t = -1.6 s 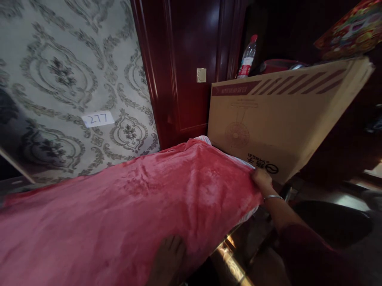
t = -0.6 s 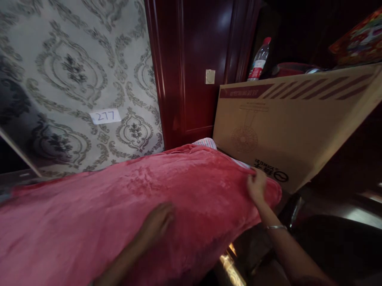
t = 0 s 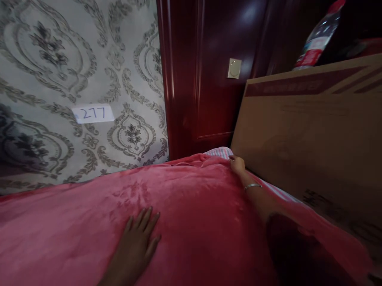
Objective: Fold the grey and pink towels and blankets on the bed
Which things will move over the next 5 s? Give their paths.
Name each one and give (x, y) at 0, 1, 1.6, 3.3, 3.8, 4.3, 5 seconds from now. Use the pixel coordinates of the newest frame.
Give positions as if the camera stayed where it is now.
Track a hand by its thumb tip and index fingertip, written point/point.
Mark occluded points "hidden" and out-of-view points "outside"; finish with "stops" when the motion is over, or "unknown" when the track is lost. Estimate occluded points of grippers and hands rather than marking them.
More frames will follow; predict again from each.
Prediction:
pink fleece blanket: (149, 222) (146, 223) (151, 220) (140, 274) outside outside outside
right hand: (230, 160)/(228, 157) (223, 157)/(224, 154) (186, 157)/(185, 157) unknown

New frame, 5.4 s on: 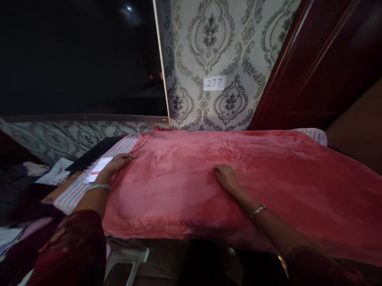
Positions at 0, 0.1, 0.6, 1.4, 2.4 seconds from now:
left hand: (137, 160)/(135, 159) (134, 158)/(132, 157) (124, 150)/(123, 150) (129, 165)/(129, 163) (119, 152)/(118, 154)
right hand: (217, 172)/(214, 171) (213, 173)/(213, 168) (208, 174)/(207, 175) (216, 166)/(216, 169) (250, 178)/(248, 176)

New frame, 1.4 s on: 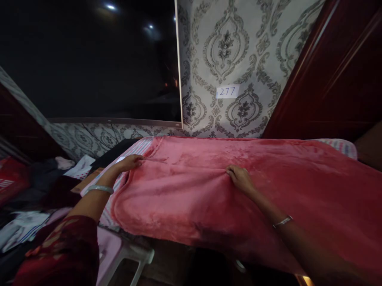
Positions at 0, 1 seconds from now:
left hand: (145, 164)/(145, 162) (138, 151)/(137, 153)
right hand: (227, 171)/(226, 175) (263, 187)/(261, 184)

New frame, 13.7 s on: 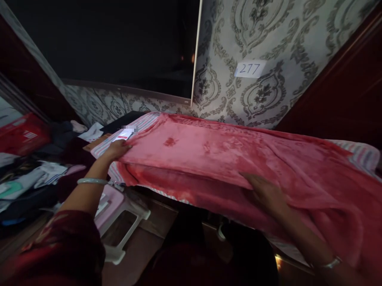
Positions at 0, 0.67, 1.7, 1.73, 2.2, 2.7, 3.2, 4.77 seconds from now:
pink fleece blanket: (230, 159) (221, 160) (214, 162) (215, 162) (214, 160) (213, 159) stops
left hand: (133, 147)/(129, 146) (134, 152)/(132, 153) (133, 150)/(128, 151) (133, 149)/(128, 151) (207, 167)/(211, 157) (241, 168)/(248, 163) (237, 171)/(248, 158) (165, 139)/(162, 134)
right hand: (250, 188)/(237, 174) (263, 192)/(252, 183) (286, 201)/(272, 186) (285, 201)/(272, 186) (246, 190)/(241, 176) (274, 144)/(274, 139) (271, 135)/(269, 137) unknown

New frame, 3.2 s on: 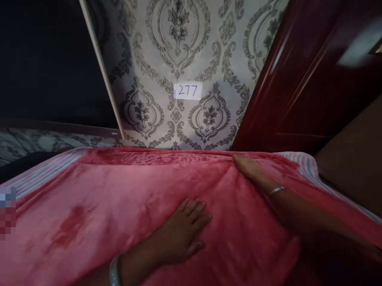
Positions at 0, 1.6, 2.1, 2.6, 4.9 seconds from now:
pink fleece blanket: (164, 218) (169, 215) (163, 222) (159, 225) (183, 259)
left hand: (202, 248)/(213, 216) (77, 208)/(77, 195) (36, 224)/(40, 220) outside (158, 263)/(163, 261)

